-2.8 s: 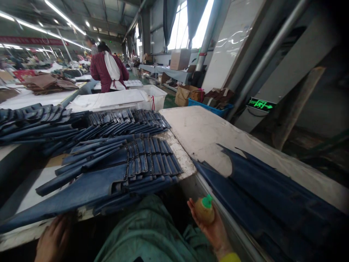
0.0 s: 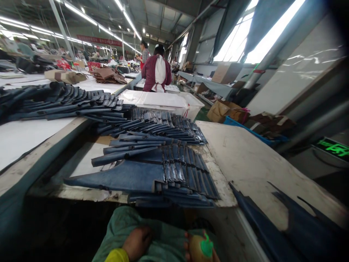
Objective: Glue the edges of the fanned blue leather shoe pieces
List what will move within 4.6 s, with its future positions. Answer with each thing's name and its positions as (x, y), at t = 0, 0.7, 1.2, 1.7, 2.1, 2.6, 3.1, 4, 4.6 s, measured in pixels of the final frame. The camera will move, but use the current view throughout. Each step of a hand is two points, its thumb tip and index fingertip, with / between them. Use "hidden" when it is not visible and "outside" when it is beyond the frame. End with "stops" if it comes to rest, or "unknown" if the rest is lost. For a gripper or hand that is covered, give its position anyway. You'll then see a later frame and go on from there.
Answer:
amber glue bottle with green nozzle: (200, 249) (237, 230) (225, 170) (209, 147) (203, 144) (202, 144) (202, 144) (202, 146) (205, 156)
left hand: (151, 237)/(155, 240) (136, 228)/(138, 223) (142, 230)/(144, 228) (142, 226)/(142, 225) stops
right hand: (201, 233)/(188, 235) (250, 224)/(231, 214) (232, 165)/(228, 162) (207, 146)/(211, 141) (201, 142)/(205, 138) (201, 142)/(204, 138) (200, 142)/(203, 138) (201, 144)/(203, 141) (203, 151)/(203, 150)

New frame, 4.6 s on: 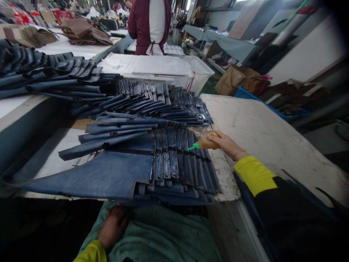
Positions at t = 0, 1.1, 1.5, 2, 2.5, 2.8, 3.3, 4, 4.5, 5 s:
amber glue bottle with green nozzle: (207, 141) (209, 149) (212, 162) (216, 169) (218, 173) (217, 179) (212, 161) (210, 155) (206, 146) (203, 134)
right hand: (206, 135)/(205, 132) (210, 145)/(209, 140) (213, 155)/(208, 150) (216, 164)/(212, 157) (221, 171)/(217, 162) (219, 177)/(216, 166) (214, 162)/(215, 152) (212, 155)/(214, 146) (207, 145)/(210, 138) (203, 133)/(208, 126)

